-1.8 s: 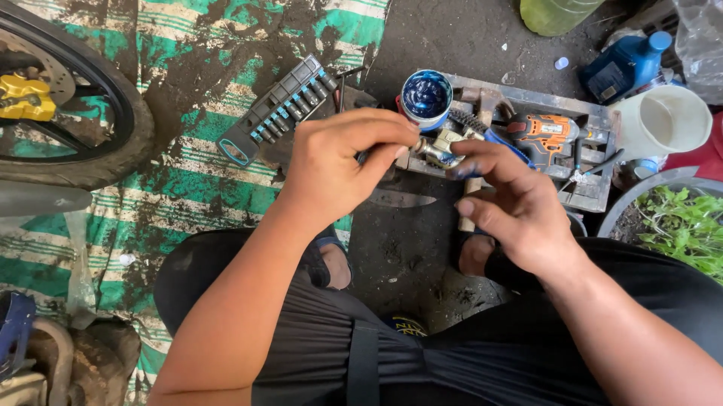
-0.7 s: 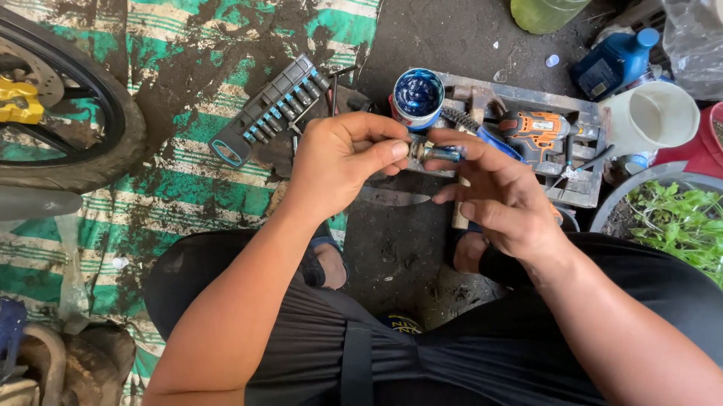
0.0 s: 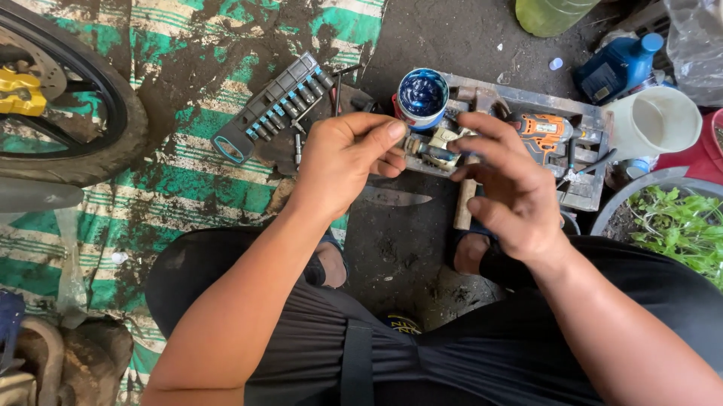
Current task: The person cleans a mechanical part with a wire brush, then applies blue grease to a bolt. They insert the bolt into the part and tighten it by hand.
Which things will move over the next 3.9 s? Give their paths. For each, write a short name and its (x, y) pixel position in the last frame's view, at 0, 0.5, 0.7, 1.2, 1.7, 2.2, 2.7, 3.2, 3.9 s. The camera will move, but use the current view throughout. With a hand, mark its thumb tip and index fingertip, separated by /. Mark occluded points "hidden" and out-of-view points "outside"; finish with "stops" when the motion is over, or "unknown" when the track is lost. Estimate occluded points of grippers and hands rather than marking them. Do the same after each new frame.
left hand: (397, 130)/(405, 128) (401, 128)/(401, 143) (402, 127)/(401, 148) (413, 152)/(415, 145) (410, 153)/(411, 145) (408, 137)/(405, 137) (415, 167)/(420, 149) (411, 154)/(412, 141) (411, 160)/(414, 139)
right hand: (473, 208)/(457, 147) (455, 217)/(435, 146) (453, 210)/(433, 156) (481, 207)/(455, 146) (459, 215)/(436, 153) (463, 212)/(449, 159) (460, 214)/(437, 161) (449, 208)/(433, 151) (466, 213)/(443, 151)

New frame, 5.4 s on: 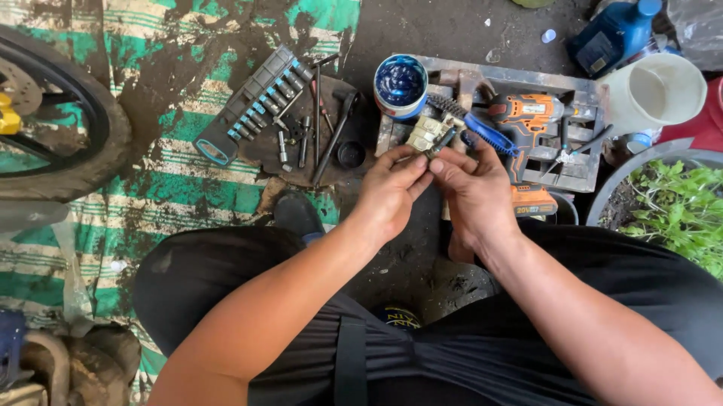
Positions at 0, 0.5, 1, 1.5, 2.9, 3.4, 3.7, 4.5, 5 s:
metal slide pin bolt: (435, 150) (574, 88) (574, 85) (562, 81) (498, 202) (469, 203) (467, 224) (472, 268) (468, 278)
gold brake caliper: (427, 134) (427, 134) (425, 140) (419, 136) (359, 190) (363, 181) (351, 192) (366, 210) (367, 196)
left hand: (424, 155)/(413, 147) (438, 168)/(419, 141) (428, 158)/(406, 126) (441, 159)/(407, 117) (317, 161)/(382, 135) (303, 134)/(358, 124) (301, 142)/(349, 130) (327, 152)/(367, 146) (337, 167)/(366, 144)
right hand: (431, 161)/(465, 133) (571, 110)/(681, 35) (573, 116)/(684, 33) (566, 102)/(650, 33) (521, 199)/(483, 121) (482, 187)/(456, 140) (479, 209)/(441, 155) (474, 248)/(407, 180) (467, 261)/(402, 182)

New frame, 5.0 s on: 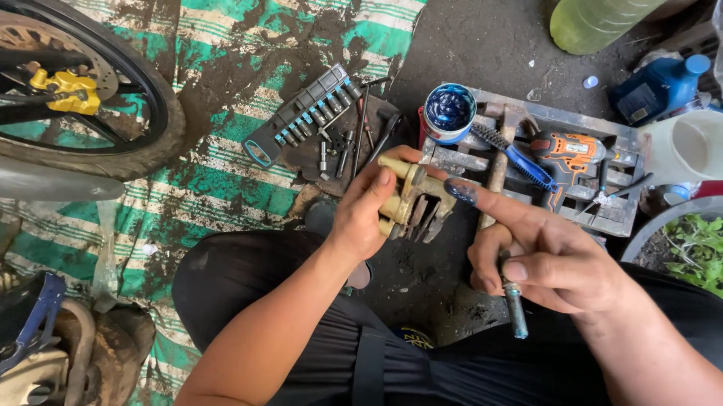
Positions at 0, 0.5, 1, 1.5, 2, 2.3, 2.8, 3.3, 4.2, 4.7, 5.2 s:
metal slide pin bolt: (512, 292) (487, 288) (477, 287) (505, 272) (494, 284) (514, 272) (490, 197) (468, 192) (455, 193) stops
gold brake caliper: (413, 203) (418, 207) (423, 206) (422, 202) (419, 192) (407, 199) (419, 219) (425, 218) (416, 211) stops
left hand: (389, 173)/(418, 155) (403, 184)/(425, 165) (421, 195)/(432, 171) (411, 190)/(422, 164) (416, 193)/(419, 165) (376, 159)/(406, 148) (386, 168)/(421, 164) (394, 177)/(425, 169) (396, 186)/(421, 167) (414, 191)/(434, 174) (407, 189)/(430, 171)
right hand: (512, 275)/(452, 193) (488, 275)/(443, 189) (477, 264)/(441, 186) (510, 249)/(448, 177) (493, 261)/(436, 193) (514, 248)/(462, 189) (499, 215)/(531, 160) (471, 209)/(503, 161) (463, 210)/(485, 172) (455, 210)/(477, 168) (471, 209)/(488, 182)

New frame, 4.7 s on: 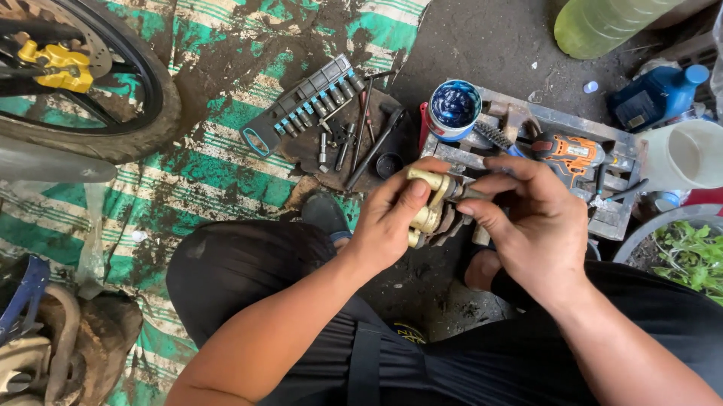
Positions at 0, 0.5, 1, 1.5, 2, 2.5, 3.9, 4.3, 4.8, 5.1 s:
metal slide pin bolt: (464, 193) (462, 195) (464, 198) (488, 190) (491, 203) (492, 200) (467, 199) (461, 190) stops
gold brake caliper: (432, 210) (428, 208) (434, 212) (415, 201) (410, 224) (421, 222) (429, 211) (433, 207) (428, 206) (426, 206)
left hand: (425, 187)/(445, 170) (419, 185)/(441, 167) (437, 199)/(448, 174) (384, 161)/(409, 145) (376, 163)/(418, 156) (389, 167)/(426, 162) (421, 186)/(443, 171) (432, 191)/(447, 168) (424, 190)/(438, 164) (421, 188)/(436, 164)
right hand: (465, 208)/(489, 165) (482, 207)/(500, 180) (465, 210)/(483, 171) (502, 208)/(518, 172) (511, 221)/(527, 183) (509, 220)/(526, 178) (475, 216)/(502, 181) (466, 201)/(486, 171) (474, 203)/(505, 168) (470, 216)/(497, 180)

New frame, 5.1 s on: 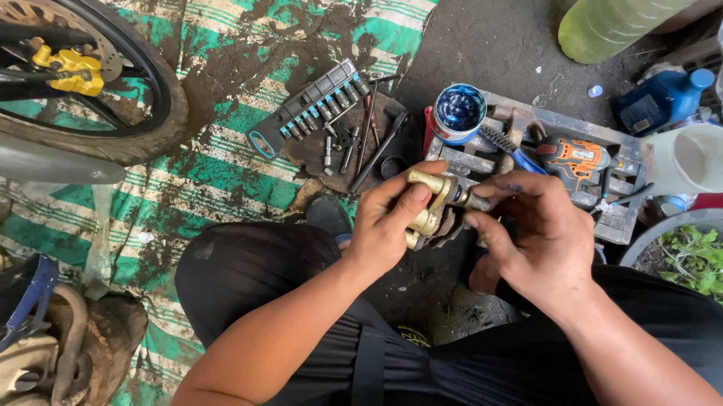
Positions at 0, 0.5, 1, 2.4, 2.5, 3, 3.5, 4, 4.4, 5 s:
gold brake caliper: (432, 210) (431, 210) (432, 212) (437, 216) (441, 217) (431, 213) (440, 219) (442, 222) (436, 218) (434, 216)
left hand: (427, 192)/(442, 169) (427, 194)/(441, 168) (428, 197)/(441, 173) (433, 201)/(447, 177) (436, 201)/(450, 182) (427, 196)/(442, 173) (435, 206)/(451, 180) (440, 210)/(455, 188) (431, 202)/(448, 181) (422, 194)/(445, 173)
right hand: (475, 220)/(502, 185) (480, 215)/(513, 181) (490, 204)/(510, 184) (480, 223)/(525, 189) (480, 220)/(524, 186) (466, 224)/(515, 179) (482, 217)/(511, 189) (482, 220)/(512, 190) (481, 221)/(521, 188) (476, 224)/(520, 190)

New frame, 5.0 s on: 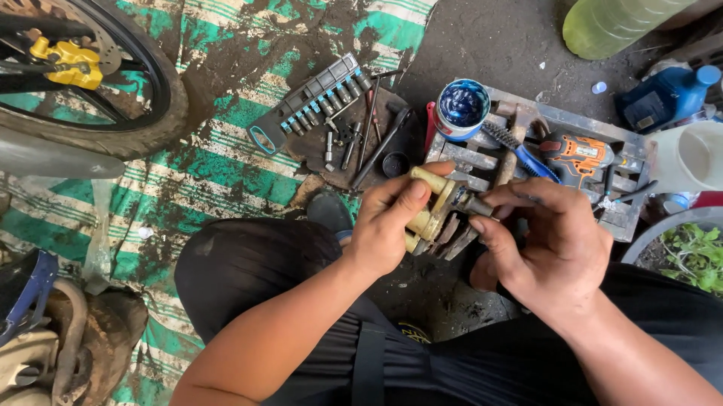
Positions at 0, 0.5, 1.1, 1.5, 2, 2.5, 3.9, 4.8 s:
metal slide pin bolt: (469, 202) (475, 203) (484, 204) (490, 205) (489, 204) (489, 201) (517, 201) (506, 194)
gold brake caliper: (436, 213) (439, 213) (429, 208) (432, 213) (435, 216) (433, 215) (407, 197) (406, 190)
left hand: (425, 190)/(447, 170) (425, 191)/(448, 166) (402, 178)/(431, 157) (399, 173)/(434, 156) (407, 179)/(440, 162) (407, 181)/(438, 162) (365, 142)/(400, 131) (372, 139)/(406, 129)
right hand: (479, 221)/(524, 187) (492, 219)/(541, 186) (506, 226)/(556, 196) (516, 225)/(572, 196) (512, 222)/(564, 193) (511, 217)/(571, 195) (545, 225)/(596, 198) (534, 213)/(575, 187)

